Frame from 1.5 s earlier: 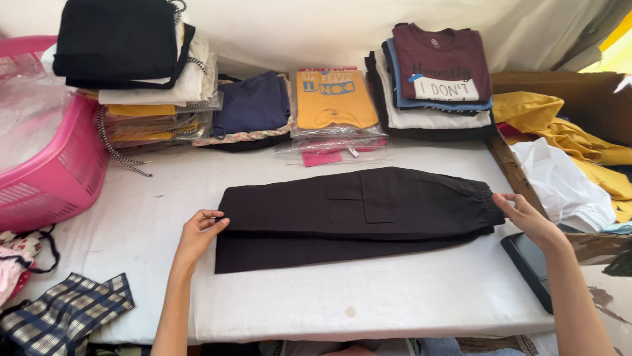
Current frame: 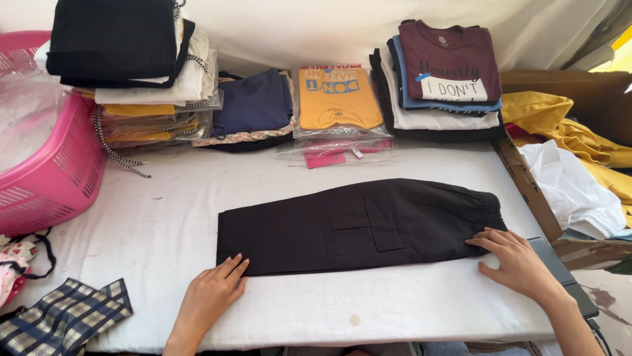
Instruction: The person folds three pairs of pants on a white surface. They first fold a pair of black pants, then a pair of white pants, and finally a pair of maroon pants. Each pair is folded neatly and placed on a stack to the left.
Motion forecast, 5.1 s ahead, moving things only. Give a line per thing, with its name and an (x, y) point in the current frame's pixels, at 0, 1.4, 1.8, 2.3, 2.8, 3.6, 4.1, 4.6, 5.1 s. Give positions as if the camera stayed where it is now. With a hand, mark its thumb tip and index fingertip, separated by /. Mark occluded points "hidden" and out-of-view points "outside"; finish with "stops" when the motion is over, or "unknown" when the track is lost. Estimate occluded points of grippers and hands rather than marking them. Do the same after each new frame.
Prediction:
black cargo pants: (360, 227) (373, 207) (359, 133) (347, 211) stops
left hand: (245, 279)/(243, 260) (167, 179)/(165, 169) (187, 166)/(188, 157) (237, 269)/(223, 245) (279, 232)/(269, 201) (326, 208)/(309, 183) (266, 209)/(253, 190) (361, 205)/(355, 181) (385, 215)/(374, 190)
right hand: (478, 264)/(468, 237) (576, 157)/(581, 141) (527, 138)/(529, 127) (480, 240)/(472, 219) (407, 196)/(413, 173) (343, 196)/(343, 175) (366, 196)/(372, 173) (366, 196)/(369, 176) (422, 175)/(432, 159)

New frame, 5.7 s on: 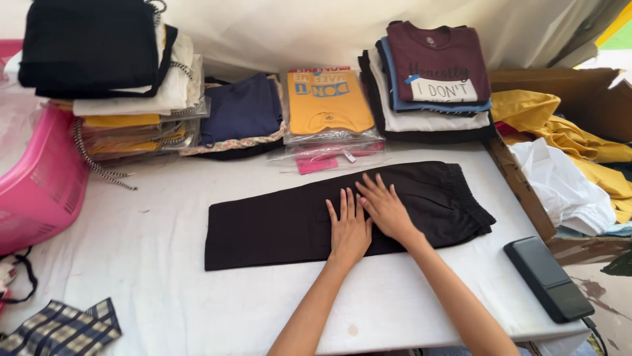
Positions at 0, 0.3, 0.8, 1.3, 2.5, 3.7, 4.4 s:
black cargo pants: (348, 218) (348, 215) (354, 217) (394, 211) stops
left hand: (372, 217)/(359, 192) (296, 232)/(285, 206) (231, 226)/(195, 213) (360, 207)/(335, 176) (337, 226)/(324, 198) (343, 241)/(321, 197) (338, 231)/(315, 194)
right hand: (364, 201)/(361, 181) (360, 203)/(362, 180) (361, 206)/(364, 183) (377, 187)/(359, 187) (381, 200)/(390, 179) (371, 204)/(372, 182) (346, 211)/(360, 184)

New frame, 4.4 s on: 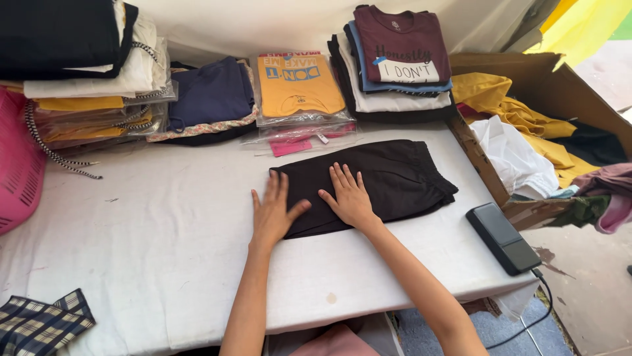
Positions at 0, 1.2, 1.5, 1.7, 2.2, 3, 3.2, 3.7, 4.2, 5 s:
black cargo pants: (361, 188) (390, 173) (400, 176) (400, 175) (326, 166) (312, 191) (310, 188) (312, 186) stops
left hand: (314, 212)/(290, 178) (351, 208)/(344, 183) (378, 195)/(363, 168) (368, 169)/(329, 155) (287, 170)/(257, 157) (313, 206)/(299, 178) (296, 192)/(274, 169) (303, 200)/(290, 179) (281, 185)/(266, 169) (317, 202)/(300, 174)
right hand: (320, 192)/(333, 166) (417, 156)/(411, 150) (432, 170)/(435, 161) (425, 161)/(438, 156) (354, 149)/(364, 138) (319, 175)/(333, 154) (320, 177)/(336, 153) (321, 172)/(337, 147) (343, 160)/(354, 143) (319, 185)/(326, 160)

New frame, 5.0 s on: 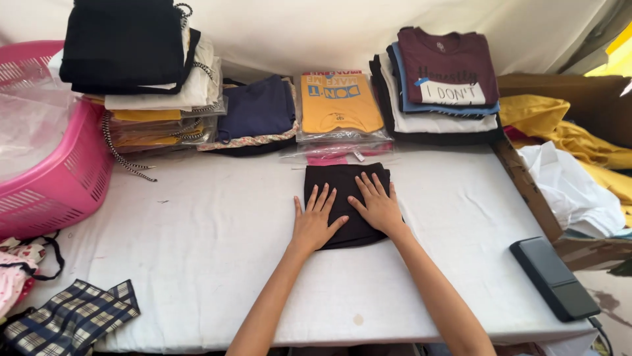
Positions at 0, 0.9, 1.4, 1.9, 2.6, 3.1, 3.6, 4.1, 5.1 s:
black cargo pants: (346, 205) (338, 168) (354, 177) (329, 123) (124, 14) (121, 35) (132, 41) stops
white pants with striped drawstring: (570, 189) (570, 189) (570, 189) (570, 189) hidden hidden hidden hidden (556, 205)
left hand: (347, 218)/(332, 189) (344, 141)/(339, 114) (386, 230)/(384, 214) (292, 207)/(283, 193) (303, 225)/(299, 201) (302, 227)/(297, 210) (301, 231)/(287, 204) (301, 238)/(285, 208) (352, 246)/(350, 220)
right hand: (350, 201)/(359, 177) (419, 174)/(403, 160) (365, 198)/(356, 189) (319, 123)/(320, 108) (81, 13)/outside (88, 29)/(106, 17) (198, 118)/(194, 85) (361, 233)/(369, 204) (521, 193)/(513, 180)

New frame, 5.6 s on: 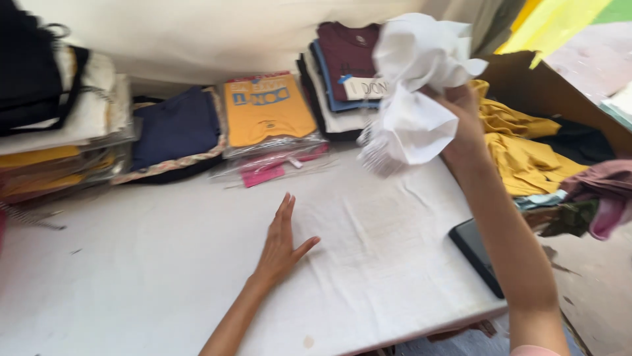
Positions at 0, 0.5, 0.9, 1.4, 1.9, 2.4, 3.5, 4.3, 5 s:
white pants with striped drawstring: (417, 94) (325, 215) (297, 217) (349, 174) (329, 178) (242, 230) (291, 193) (241, 199) (261, 231)
left hand: (319, 239)/(295, 199) (237, 241)/(237, 237) (305, 256)/(290, 230) (311, 208)/(271, 173) (142, 242)/(135, 219) (189, 269)/(152, 255) (40, 184)/(22, 172) (13, 70)/outside (258, 287)/(244, 260)
right hand: (424, 94)/(428, 74) (404, 168)/(408, 137) (345, 228)/(336, 208) outside unknown

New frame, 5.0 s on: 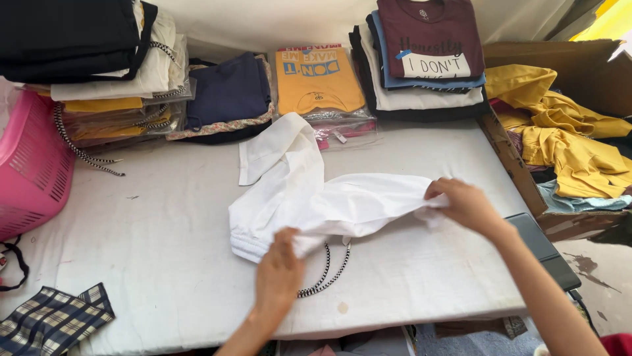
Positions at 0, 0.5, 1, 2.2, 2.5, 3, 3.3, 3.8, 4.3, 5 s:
white pants with striped drawstring: (306, 203) (306, 178) (293, 111) (304, 217) (310, 218) (303, 213) (306, 216) (298, 219) (301, 221) (310, 217)
left hand: (297, 255)/(287, 228) (213, 194)/(202, 182) (170, 107)/(165, 105) (282, 288)/(280, 255) (332, 218)/(333, 195) (334, 220)/(317, 186) (330, 222)/(310, 186) (294, 203)/(292, 184) (210, 221)/(168, 208) (258, 238)/(245, 226)
right hand: (425, 208)/(427, 195) (462, 137)/(460, 128) (474, 104)/(479, 94) (422, 210)/(426, 185) (433, 181)/(445, 169) (353, 216)/(356, 181) (407, 192)/(414, 168) (387, 166)/(389, 157) (310, 137)/(313, 131) (398, 156)/(382, 133)

